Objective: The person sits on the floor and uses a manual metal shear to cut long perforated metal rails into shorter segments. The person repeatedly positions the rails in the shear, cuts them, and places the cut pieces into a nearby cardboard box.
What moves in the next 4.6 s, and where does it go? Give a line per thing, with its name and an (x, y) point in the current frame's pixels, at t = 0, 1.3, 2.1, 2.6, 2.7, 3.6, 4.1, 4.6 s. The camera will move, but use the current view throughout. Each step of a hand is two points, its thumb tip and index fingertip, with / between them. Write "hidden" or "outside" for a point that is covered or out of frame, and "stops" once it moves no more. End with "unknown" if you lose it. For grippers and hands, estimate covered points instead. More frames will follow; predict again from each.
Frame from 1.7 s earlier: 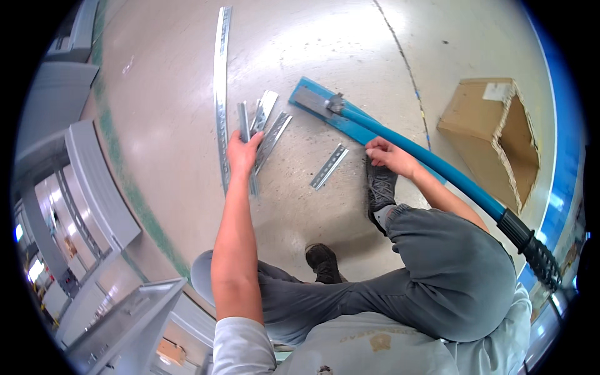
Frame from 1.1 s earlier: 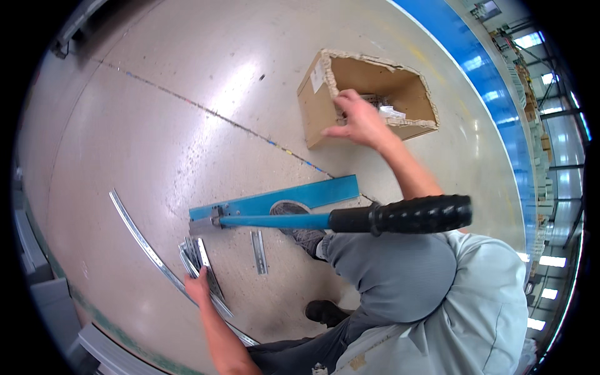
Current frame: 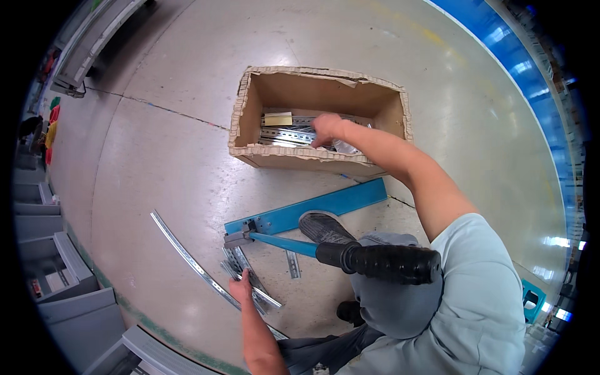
short perforated metal rail: (244, 289) (174, 220) (182, 211) (193, 269) (204, 281) (223, 282) stops
short perforated metal rail: hidden (191, 221) (203, 217) (204, 266) (213, 275) (232, 280) stops
short perforated metal rail: hidden (194, 203) (204, 208) (206, 261) (216, 271) (238, 276) stops
medium-length metal rail: hidden hidden hidden hidden hidden (318, 136) (322, 112) (317, 116)
left hand: (247, 269)/(238, 279) (164, 196)/(171, 193) (181, 185)/(182, 182) (190, 243)/(184, 238) (199, 260)/(194, 256) (223, 267)/(218, 265) stops
right hand: (318, 145)/(319, 129) (228, 216)/(226, 207) (232, 224)/(223, 214) (253, 180)/(246, 172) (277, 128)/(271, 125) (317, 131)/(315, 127) (326, 110)/(323, 106) (336, 123)/(334, 121)

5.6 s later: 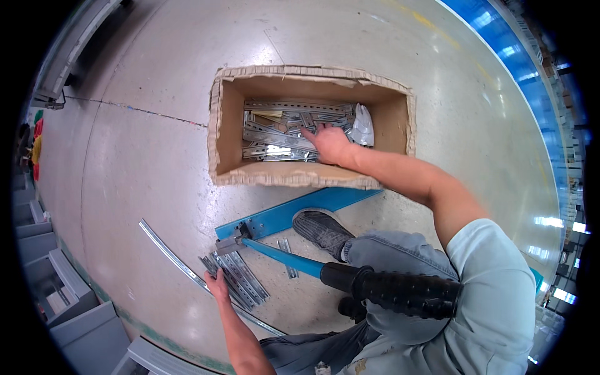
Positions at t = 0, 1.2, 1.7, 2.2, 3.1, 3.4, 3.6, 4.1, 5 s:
short perforated metal rail: (221, 283) (222, 283) (225, 278) (220, 284) (284, 280) (282, 251) (285, 243) (288, 240) (288, 237)
short perforated metal rail: (230, 282) (231, 282) (228, 281) (220, 295) (220, 295) (220, 295) (229, 282) (213, 307) (210, 321)
short perforated metal rail: (237, 279) (237, 279) (237, 279) (237, 279) (237, 279) (237, 279) (237, 279) (214, 301) hidden
medium-length metal rail: (286, 139) (300, 118) hidden hidden hidden hidden hidden hidden hidden
left hand: (220, 269)/(216, 268) (219, 268)/(216, 270) (222, 265)/(214, 266) (216, 268)/(219, 268) (273, 268)/(287, 264) (260, 263)/(261, 263) (240, 278)/(233, 282) (218, 304)/(218, 308) (240, 276)/(243, 278)
right hand: (323, 153)/(305, 129) (327, 156)/(324, 154) (335, 116)/(334, 112) (329, 112)/(327, 107) (326, 253)/(316, 245) (311, 261)/(310, 259) (312, 255)/(311, 254) (314, 253)/(313, 252) (314, 250)/(312, 248)

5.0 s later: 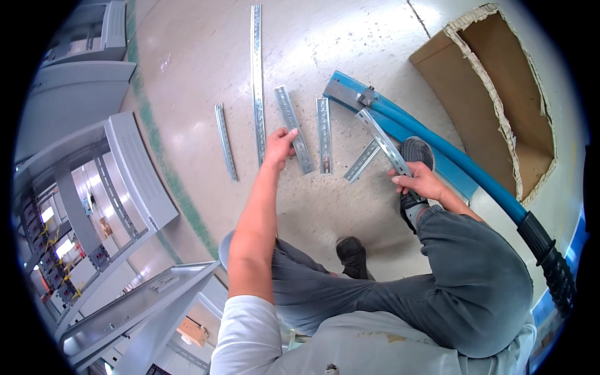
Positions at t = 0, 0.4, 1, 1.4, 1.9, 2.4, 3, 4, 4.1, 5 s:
short perforated metal rail: (294, 129) (231, 137) (237, 129) stops
short perforated metal rail: (324, 135) (324, 135) (325, 135) (292, 127) (247, 128) stops
left hand: (296, 131)/(295, 135) (237, 139)/(233, 134) (333, 145)/(318, 141) (298, 139)/(285, 133) (319, 144)/(307, 138) (237, 146)/(225, 145) (235, 160)/(228, 161) (234, 160)/(225, 160) (236, 160)/(227, 159) (230, 159)/(228, 157)
right hand: (395, 179)/(391, 175) (395, 179)/(391, 176) (405, 173)/(399, 170) (405, 172)/(401, 171) (401, 166)/(398, 173) (405, 169)/(409, 180) (409, 167)/(405, 172) stops

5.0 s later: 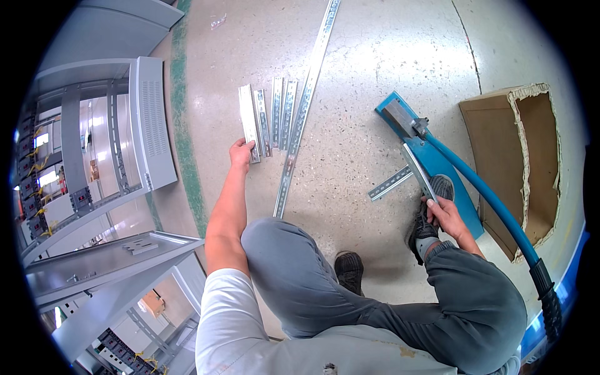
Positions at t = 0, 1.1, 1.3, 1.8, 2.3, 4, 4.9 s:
short perforated metal rail: (419, 172) (410, 179) (414, 187) (405, 158) (408, 154) (268, 111) (243, 108)
short perforated metal rail: (249, 123) (250, 126) (262, 121) (376, 137) (393, 151) (259, 110) (235, 113)
short perforated metal rail: (277, 112) (277, 112) (277, 112) (277, 112) (277, 112) (277, 112) (269, 99)
left hand: (251, 140)/(249, 138) (249, 141)/(249, 142) (265, 132)/(267, 132) (371, 172)/(371, 159) (388, 188)/(390, 169) (263, 133)/(256, 126) (287, 121)/(267, 107)
right hand: (429, 201)/(423, 202) (424, 202)/(421, 204) (420, 202)/(419, 199) (397, 177)/(397, 167) (398, 172)/(400, 163) (414, 205)/(416, 195) (419, 207)/(420, 201)

